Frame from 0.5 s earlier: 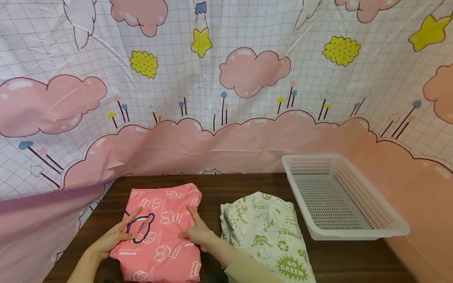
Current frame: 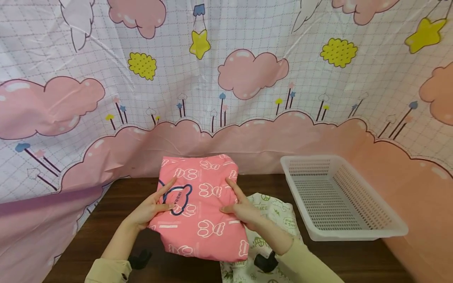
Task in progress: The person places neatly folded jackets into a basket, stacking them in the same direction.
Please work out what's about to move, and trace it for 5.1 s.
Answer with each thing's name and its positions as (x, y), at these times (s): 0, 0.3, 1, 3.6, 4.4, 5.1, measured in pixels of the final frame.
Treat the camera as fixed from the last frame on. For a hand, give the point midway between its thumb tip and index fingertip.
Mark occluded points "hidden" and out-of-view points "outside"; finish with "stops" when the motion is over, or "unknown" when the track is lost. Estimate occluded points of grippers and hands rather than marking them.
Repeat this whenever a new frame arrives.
folded pink jacket with cartoon print: (200, 206) (239, 191) (315, 175) (338, 198) stops
left hand: (180, 190) (214, 175) (287, 159) (310, 174) (243, 198) (233, 229)
right hand: (226, 192) (261, 177) (335, 161) (356, 168) (314, 214) (299, 245)

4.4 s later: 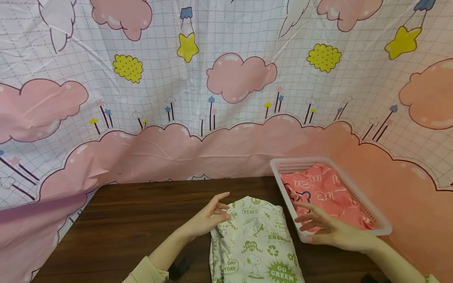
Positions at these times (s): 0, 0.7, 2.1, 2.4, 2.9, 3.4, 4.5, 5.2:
folded white jacket with green print: (255, 242) (255, 242) (254, 243) (253, 242) (250, 239) (251, 226) (312, 179) (331, 179)
left hand: (233, 201) (223, 234) (242, 241) (241, 242) (238, 236) (235, 218) (296, 172) (315, 174)
right hand: (302, 216) (289, 247) (275, 235) (273, 236) (271, 232) (272, 216) (331, 168) (346, 168)

